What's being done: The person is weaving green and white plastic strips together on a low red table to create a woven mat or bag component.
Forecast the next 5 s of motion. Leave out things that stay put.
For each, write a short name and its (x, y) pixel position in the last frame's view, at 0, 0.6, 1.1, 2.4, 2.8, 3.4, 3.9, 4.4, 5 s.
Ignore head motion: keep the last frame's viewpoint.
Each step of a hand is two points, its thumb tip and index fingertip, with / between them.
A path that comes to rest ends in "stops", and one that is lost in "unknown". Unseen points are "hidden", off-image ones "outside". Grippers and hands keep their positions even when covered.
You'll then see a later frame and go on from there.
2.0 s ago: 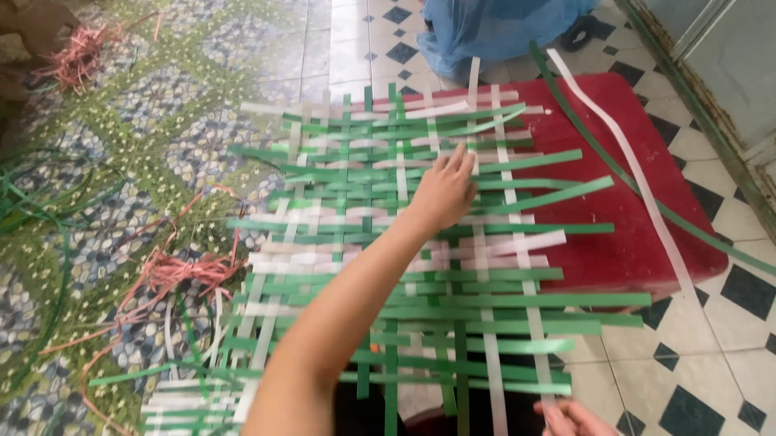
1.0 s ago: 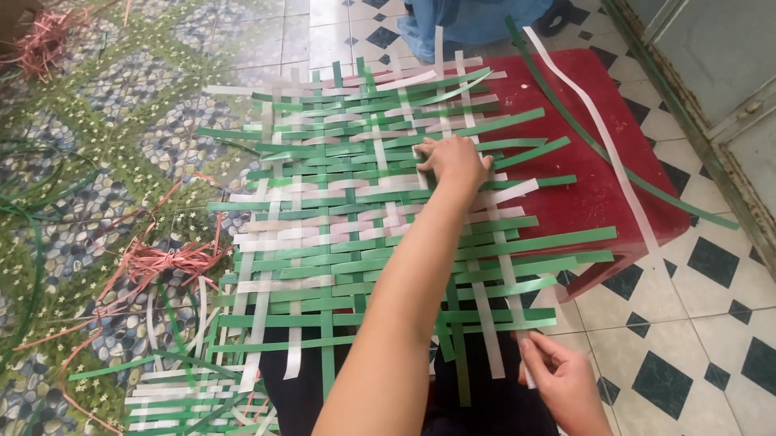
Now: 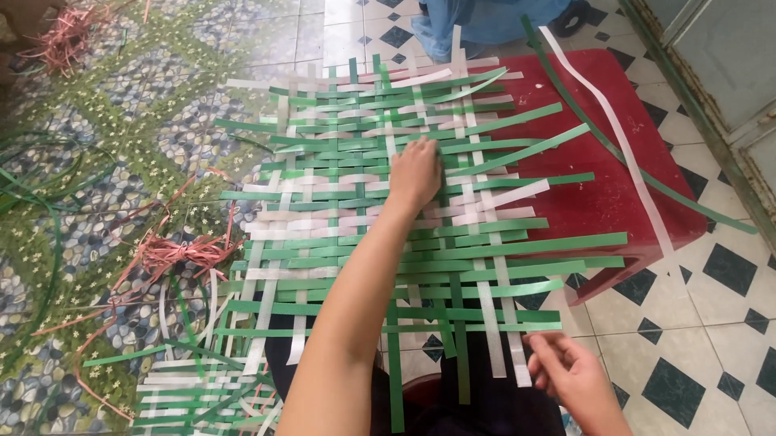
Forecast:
green and white woven mat: (382, 206) (382, 207) (384, 206) (392, 213) (400, 218) (398, 222) stops
left hand: (430, 164)/(437, 153) (470, 157)/(433, 139) (468, 153)/(438, 133) (426, 196)/(406, 166) (444, 205)/(418, 180) (464, 233)/(468, 201) (463, 236)/(462, 206) (465, 240)/(461, 220) (465, 242)/(463, 223)
right hand: (530, 342)/(520, 351) (504, 352)/(503, 368) (507, 353)/(505, 366) (544, 339)/(540, 333) (600, 333)/(605, 312) (525, 355)/(517, 337) (522, 359)/(522, 331) (515, 376)/(519, 343) (525, 371)/(520, 355)

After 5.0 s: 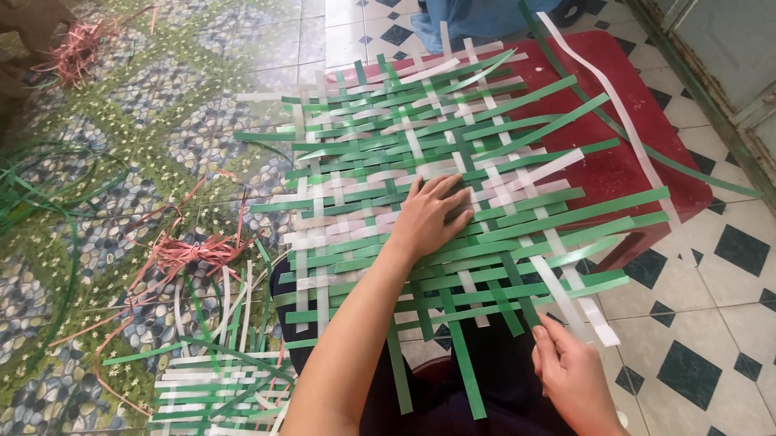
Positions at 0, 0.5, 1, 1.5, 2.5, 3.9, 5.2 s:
left hand: (472, 212)/(470, 195) (471, 213)/(473, 190) (468, 211)/(473, 182) (468, 211)/(475, 181) (469, 211)/(470, 188) (488, 221)/(474, 173) (501, 208)/(466, 158)
right hand: (536, 332)/(531, 320) (528, 340)/(515, 358) (528, 322)/(514, 339) (533, 329)/(516, 344) (539, 323)/(518, 337) (572, 319)/(568, 325) (592, 305)/(598, 287)

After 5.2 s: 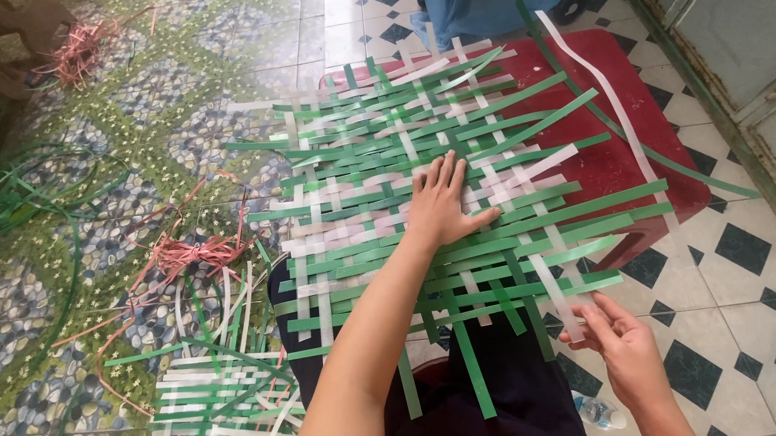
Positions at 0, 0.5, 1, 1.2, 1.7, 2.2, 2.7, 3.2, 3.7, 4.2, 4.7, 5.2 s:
left hand: (498, 209)/(464, 159) (493, 210)/(462, 163) (490, 204)/(476, 168) (514, 221)/(506, 181) (531, 220)/(534, 166) (533, 207)/(510, 168) (529, 205)/(519, 161) (530, 200)/(507, 164) (528, 200)/(508, 163) (530, 201)/(508, 160) (531, 214)/(513, 159) (528, 214)/(512, 159)
right hand: (589, 307)/(597, 289) (583, 316)/(582, 304) (579, 317)/(567, 321) (573, 314)/(565, 316) (570, 325)/(559, 340) (561, 327)/(548, 338) (562, 327)/(549, 340) (564, 324)/(550, 334) (561, 324)/(554, 332) (545, 328)/(537, 334) (542, 320)/(537, 335) (526, 324)/(527, 341)

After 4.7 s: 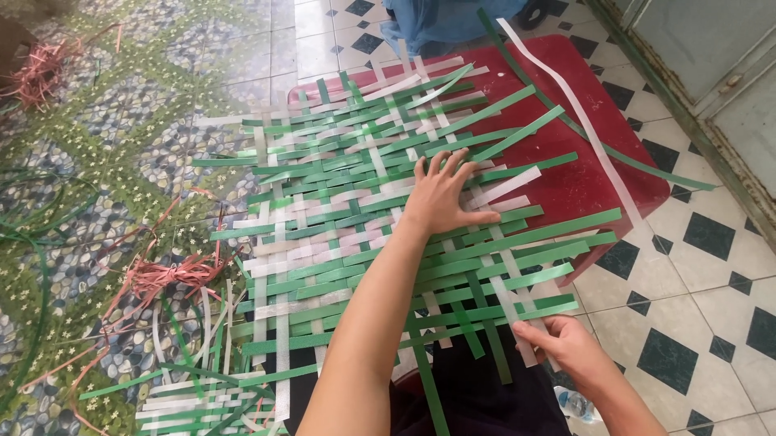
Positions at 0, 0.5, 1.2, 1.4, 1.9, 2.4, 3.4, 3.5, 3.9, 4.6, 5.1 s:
long white plastic strip: (592, 136) (592, 136) (592, 136) (592, 136) (592, 136) (592, 136) (655, 85) (611, 90) (340, 284) outside outside
left hand: (498, 220)/(479, 166) (495, 220)/(478, 167) (496, 206)/(476, 173) (494, 208)/(485, 165) (496, 207)/(471, 170) (496, 215)/(478, 172) (457, 239)/(438, 193) (451, 226)/(446, 194) (344, 267)/(400, 268) outside outside
right hand: (516, 323)/(512, 338) (501, 328)/(503, 345) (525, 328)/(542, 359) (527, 328)/(530, 356) (541, 320)/(542, 353) (542, 334)/(531, 344) (705, 213)/(695, 193) (699, 256)/(680, 236) (653, 396)/(638, 403) outside/(504, 435) outside

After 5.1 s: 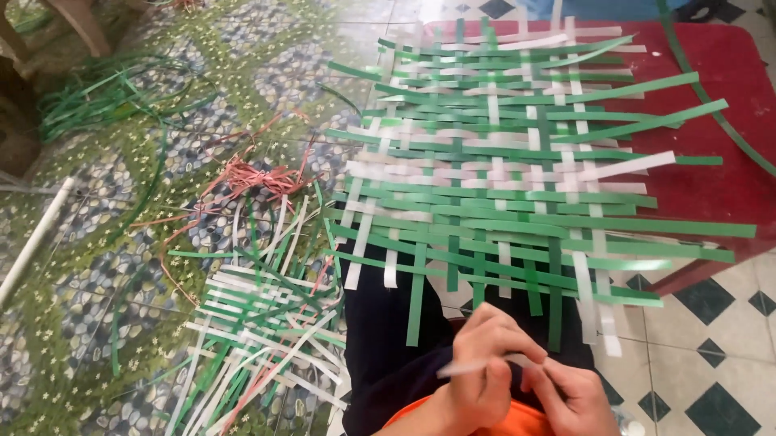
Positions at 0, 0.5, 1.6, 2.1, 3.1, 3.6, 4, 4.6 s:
green and white woven mat: (479, 163) (479, 163) (479, 163) (478, 159) (484, 147) stops
long white plastic strip: (497, 361) (570, 385) (669, 181) (672, 146) (653, 277) (622, 279) (736, 319) (722, 359)
left hand: (497, 358)/(537, 356) (567, 346)/(609, 347) (598, 168)/(556, 136) (500, 185)/(469, 143) (477, 203)/(463, 153) (445, 220)/(428, 182) (636, 358)/(623, 301) (724, 393)/(743, 378)
right hand: (527, 369)/(518, 384) (595, 363)/(550, 385) (682, 205)/(664, 177) (664, 153)/(692, 140) (620, 297)/(678, 297) (611, 298)/(661, 273) (699, 317)/(750, 319) (712, 403)/(729, 370)

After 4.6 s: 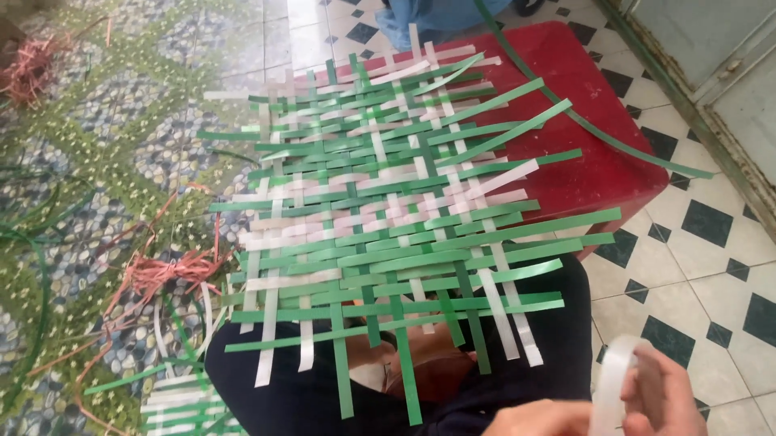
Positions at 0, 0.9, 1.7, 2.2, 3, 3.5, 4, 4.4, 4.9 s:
long white plastic strip: (614, 375) (587, 358) (580, 281) (577, 273) (567, 258) (568, 243) (573, 251) (573, 262) (586, 258)
left hand: outside/(629, 405) (423, 334)/(419, 294) (423, 322)/(423, 254) (415, 310)/(424, 255) (415, 310)/(425, 256) (415, 309)/(425, 256) (416, 314)/(424, 256) (416, 314)/(424, 257) (422, 342)/(424, 257)
right hand: (626, 404)/(633, 355) (560, 346)/(580, 352) (530, 288)/(532, 296) (531, 279)/(531, 291) (525, 281)/(525, 287) (524, 272)/(524, 282) (537, 283)/(553, 275) (542, 310)/(567, 333) (540, 290)/(548, 316)

